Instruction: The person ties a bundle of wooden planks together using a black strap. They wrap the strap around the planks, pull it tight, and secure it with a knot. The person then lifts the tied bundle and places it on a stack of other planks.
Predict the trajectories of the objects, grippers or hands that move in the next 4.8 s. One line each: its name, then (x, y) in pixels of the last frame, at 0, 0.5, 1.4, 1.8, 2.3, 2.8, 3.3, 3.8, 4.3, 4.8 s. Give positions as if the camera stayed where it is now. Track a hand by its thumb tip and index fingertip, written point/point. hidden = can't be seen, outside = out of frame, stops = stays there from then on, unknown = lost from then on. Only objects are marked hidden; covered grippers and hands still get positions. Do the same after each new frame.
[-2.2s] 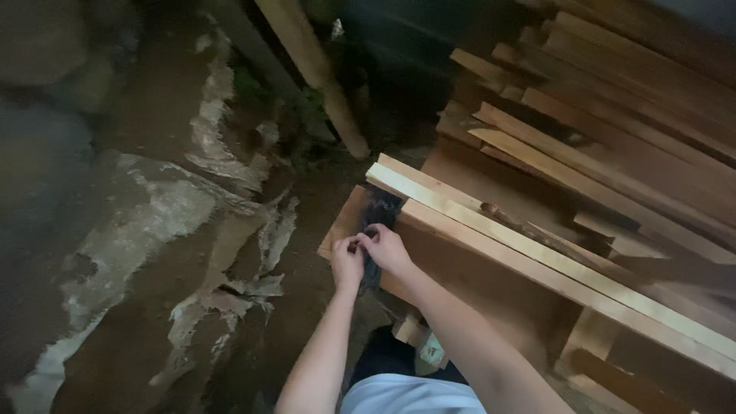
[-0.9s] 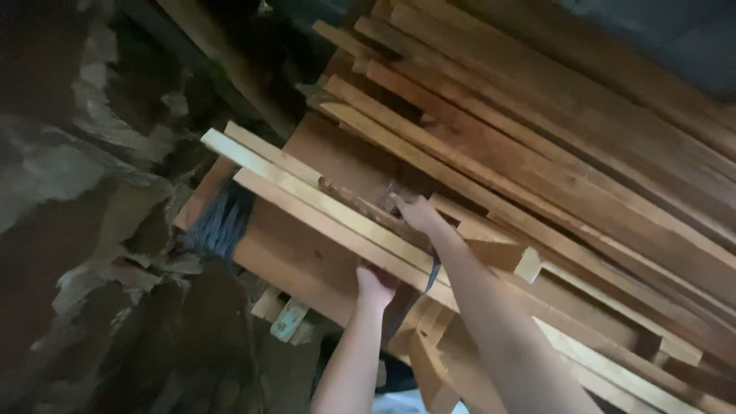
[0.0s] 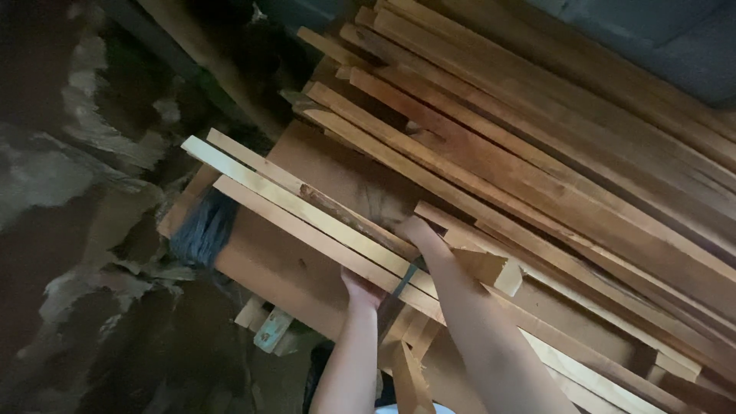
black strap: (405, 282) (417, 284) (419, 286) (414, 299) (412, 299) (406, 296) (421, 311) (407, 283) (390, 266) (388, 262)
left hand: (353, 258)/(371, 249) (357, 259)/(372, 251) (356, 276)/(356, 284) (341, 304)/(357, 307) (373, 300)/(348, 282) (371, 309)/(367, 317) (364, 321)/(362, 319) (367, 321)/(366, 339) (407, 285)/(414, 271) (385, 268)/(390, 275)
right hand: (388, 231)/(403, 226) (390, 235)/(403, 228) (423, 222)/(420, 228) (418, 247)/(423, 263) (407, 250)/(413, 257) (420, 259)/(420, 267) (413, 243)/(414, 244) (420, 260)/(414, 250) (390, 262)/(391, 273) (427, 255)/(418, 224)

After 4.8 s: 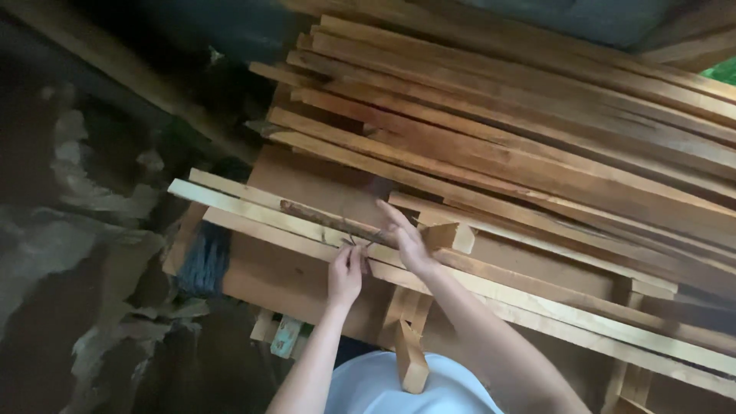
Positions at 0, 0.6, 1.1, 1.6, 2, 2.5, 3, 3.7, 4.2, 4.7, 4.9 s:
black strap: (359, 244) (369, 244) (378, 245) (376, 242) (373, 244) (372, 243) (370, 239) (381, 250) stops
left hand: (358, 250)/(365, 256) (374, 236)/(364, 248) (390, 230)/(370, 213) (384, 237)/(382, 239) (377, 238)/(377, 240) (374, 233)/(371, 237) (375, 258)/(372, 263) (382, 263)/(381, 277) (382, 268)/(381, 283) (376, 267)/(381, 271) (374, 265)/(382, 271)
right hand: (391, 229)/(377, 203) (378, 236)/(379, 235) (385, 228)/(388, 239) (379, 226)/(385, 227) (387, 238)/(383, 238) (382, 239)/(380, 237) (387, 207)/(392, 214) (383, 217)/(386, 226) (386, 216)/(389, 216) (387, 227)/(386, 232) (384, 224)/(386, 235)

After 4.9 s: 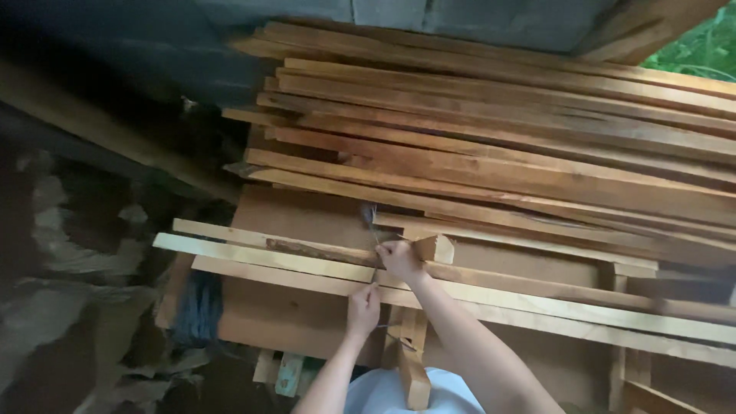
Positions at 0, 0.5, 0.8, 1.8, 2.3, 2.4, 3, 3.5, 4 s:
black strap: (376, 274) (379, 272) (378, 273) (376, 258) (368, 256) (370, 259) (368, 253) (370, 259) (373, 253)
left hand: (374, 289)/(383, 294) (378, 294)/(382, 304) (379, 289)/(380, 304) (360, 272)/(360, 280) (368, 211)/(365, 213) (364, 207)/(362, 204) (362, 244)/(363, 243) (365, 246)/(364, 247) (368, 241)/(367, 243)
right hand: (378, 247)/(382, 257) (383, 242)/(382, 246) (383, 238)/(386, 246) (367, 225)/(376, 227) (367, 238)/(364, 244) (370, 239)/(366, 243) (365, 236)/(366, 241) (373, 245)/(368, 243) (376, 254)/(376, 245)

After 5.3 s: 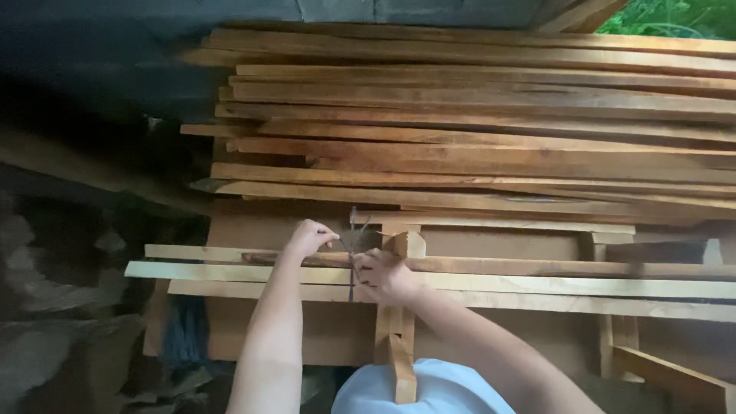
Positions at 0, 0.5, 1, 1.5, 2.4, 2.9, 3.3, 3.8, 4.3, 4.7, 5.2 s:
black strap: (352, 255) (353, 257) (345, 249) (351, 257) (346, 269) stops
black strap: hidden hidden hidden hidden hidden hidden (233, 314) (251, 291) (405, 254) (560, 269) (530, 264)
left hand: (335, 240)/(333, 247) (331, 235)/(333, 238) (349, 245)/(343, 245) (348, 263)/(345, 254) (311, 308)/(301, 289) (206, 346)/(214, 332) (222, 337)/(214, 325) (211, 325)/(203, 324) (401, 280)/(397, 272) (507, 318)/(504, 255) (496, 316)/(499, 259)
right hand: (354, 280)/(365, 279) (358, 278)/(377, 285) (342, 231)/(343, 238) (342, 243)/(347, 230) (333, 271)/(329, 239) (220, 330)/(232, 320) (234, 311)/(246, 311) (248, 296)/(257, 297) (421, 275)/(428, 288) (567, 297)/(561, 283) (542, 286)/(543, 262)

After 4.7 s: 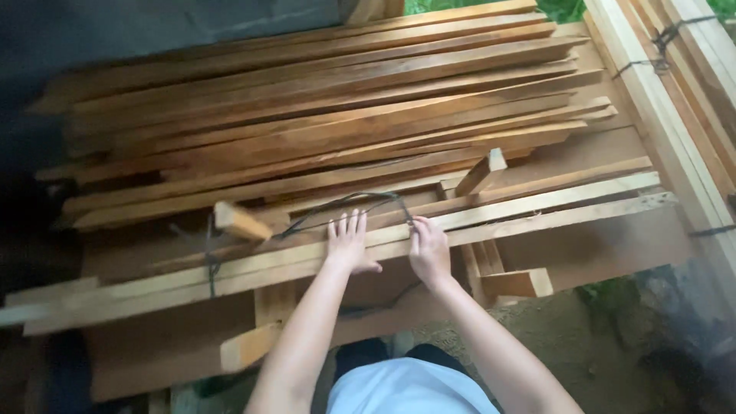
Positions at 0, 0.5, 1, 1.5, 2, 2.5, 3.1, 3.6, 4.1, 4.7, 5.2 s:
black strap: (405, 212) (386, 217) (385, 215) (392, 212) (388, 220) (415, 233) (425, 230) (408, 258) (399, 261) (425, 307) (409, 300)
left hand: (378, 269)/(362, 215) (373, 272)/(363, 221) (377, 271)/(364, 221) (378, 276)/(367, 223) (373, 271)/(366, 219) (400, 233)/(374, 212) (431, 226)/(408, 226) (385, 196)/(396, 202) (402, 267)/(404, 276) (369, 242)/(370, 243) (400, 225)/(378, 238)
right hand: (416, 233)/(411, 224) (400, 232)/(395, 212) (400, 234)/(400, 210) (401, 234)/(398, 212) (398, 232)/(396, 222) (426, 248)/(440, 261) (441, 229)/(419, 259) (419, 298)/(422, 290) (402, 258)/(397, 255) (409, 286)/(402, 290) (412, 265)/(406, 265)

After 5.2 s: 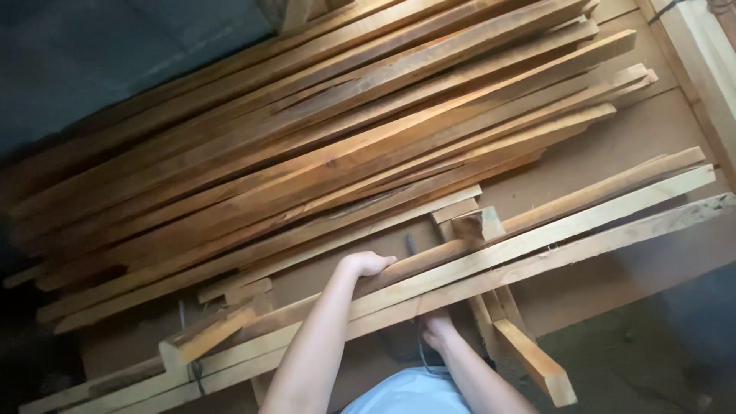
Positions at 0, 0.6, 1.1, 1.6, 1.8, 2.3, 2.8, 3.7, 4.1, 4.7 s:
black strap: (420, 334) (419, 332) (398, 236) (411, 264) (422, 251) (397, 241) (384, 246) (394, 260) (391, 249) (390, 240)
left hand: (396, 259)/(377, 268) (415, 258)/(401, 265) (392, 197)/(392, 210) (402, 242)/(409, 235) (375, 250)/(377, 232) (403, 253)/(403, 263) (394, 251)/(408, 265) (386, 230)/(400, 243) (379, 228)/(394, 241) (393, 250)/(398, 252)
right hand: (419, 293)/(412, 290) (419, 295)/(412, 296) (424, 320)/(431, 320) (404, 261)/(412, 271) (406, 249)/(411, 262) (430, 336)/(424, 330) (444, 319)/(432, 310) (400, 284)/(403, 270) (403, 275)/(394, 268) (409, 255)/(410, 250)

